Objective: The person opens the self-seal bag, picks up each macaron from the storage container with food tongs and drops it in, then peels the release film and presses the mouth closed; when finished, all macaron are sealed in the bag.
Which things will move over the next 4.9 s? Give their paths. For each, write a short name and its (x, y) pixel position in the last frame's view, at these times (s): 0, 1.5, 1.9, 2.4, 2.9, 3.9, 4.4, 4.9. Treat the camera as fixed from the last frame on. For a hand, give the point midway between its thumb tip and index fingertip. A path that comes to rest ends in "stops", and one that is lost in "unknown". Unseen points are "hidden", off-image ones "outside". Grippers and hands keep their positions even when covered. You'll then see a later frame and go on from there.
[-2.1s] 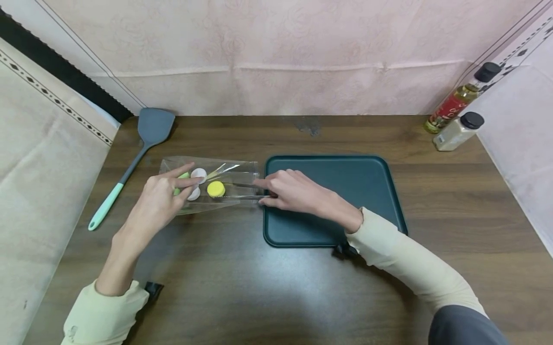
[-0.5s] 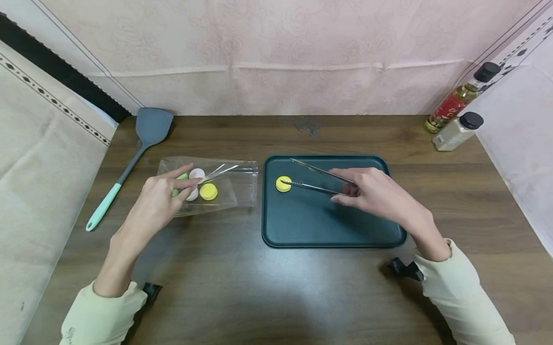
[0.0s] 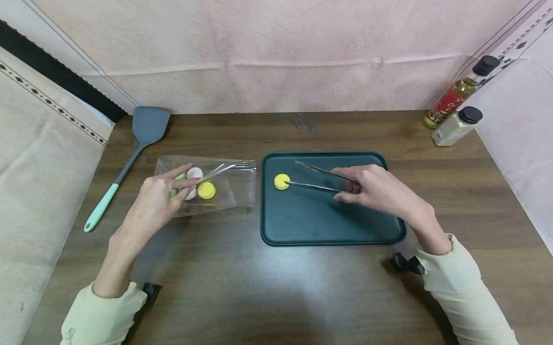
metal food tongs: (332, 181) (289, 188) (271, 184) (256, 176) (247, 176) (318, 176) (434, 219) (437, 228)
yellow macaron: (282, 182) (248, 184) (230, 182) (220, 174) (211, 173) stops
right hand: (331, 185) (292, 191) (271, 186) (256, 177) (246, 178) (323, 183) (433, 214) (439, 224)

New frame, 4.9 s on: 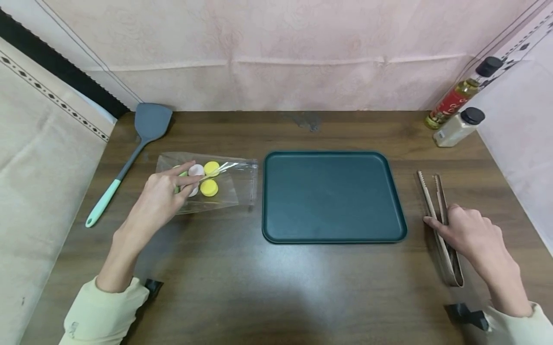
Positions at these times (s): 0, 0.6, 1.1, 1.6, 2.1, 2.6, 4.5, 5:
clear self-seal bag: (209, 182) (208, 183) (209, 186) (208, 187) (210, 188) (227, 231) (308, 251) (294, 261)
yellow macaron: (212, 169) (212, 169) (212, 169) (212, 169) (217, 176) (222, 208) (305, 262) (305, 270)
left hand: (198, 182) (198, 183) (224, 185) (229, 150) (236, 163) (228, 183) (282, 222) (285, 220)
right hand: (440, 224) (405, 189) (223, 255) (220, 208) (218, 217) (256, 262) (364, 216) (285, 228)

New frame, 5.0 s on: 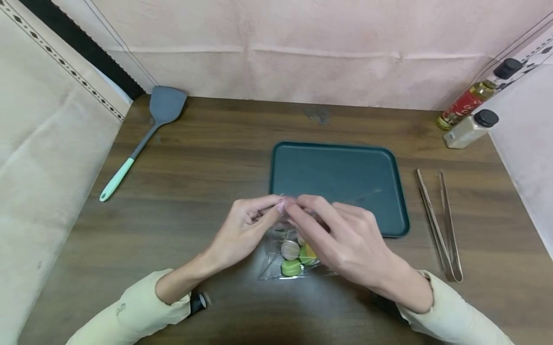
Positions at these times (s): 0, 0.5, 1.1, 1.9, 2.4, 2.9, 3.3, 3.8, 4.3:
clear release film strip: hidden hidden hidden hidden (306, 188) (363, 181) (383, 181) (399, 179) (405, 181)
left hand: (292, 208) (291, 212) (289, 221) (288, 213) (291, 208) stops
right hand: (292, 213) (288, 206) (292, 209) (293, 197) (333, 181) (396, 167) (420, 166) (437, 167) (452, 165)

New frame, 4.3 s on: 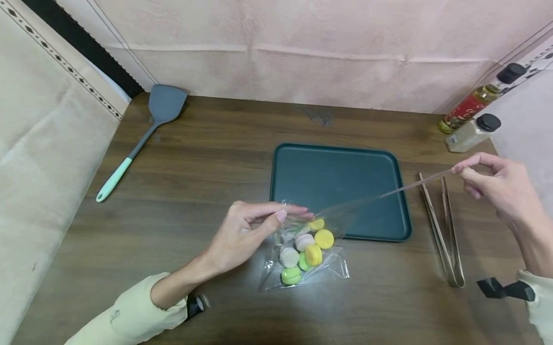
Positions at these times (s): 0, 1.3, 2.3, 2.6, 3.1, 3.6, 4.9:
clear release film strip: (411, 186) (425, 207) stops
left hand: (295, 214) (294, 214) (294, 212) (293, 211) (283, 198) (275, 203) (284, 209)
right hand: (455, 169) (423, 186) (388, 170) (346, 199) (348, 204) (355, 211) (364, 221)

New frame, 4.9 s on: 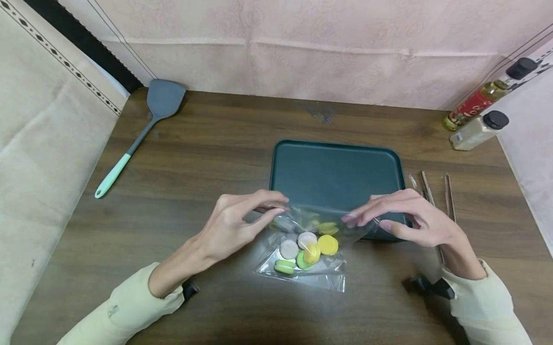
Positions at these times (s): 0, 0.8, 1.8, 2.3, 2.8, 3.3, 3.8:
clear self-seal bag: (307, 246) (303, 248) (303, 246) (304, 245) (300, 246) (259, 231) hidden
yellow macaron: (312, 253) (311, 254) (309, 254) (308, 254) (304, 255) (260, 248) hidden
left hand: (281, 209) (281, 205) (281, 206) (279, 205) (271, 206) (213, 191) unknown
right hand: (363, 221) (293, 219) (329, 221) (350, 222) (356, 228) (312, 211) unknown

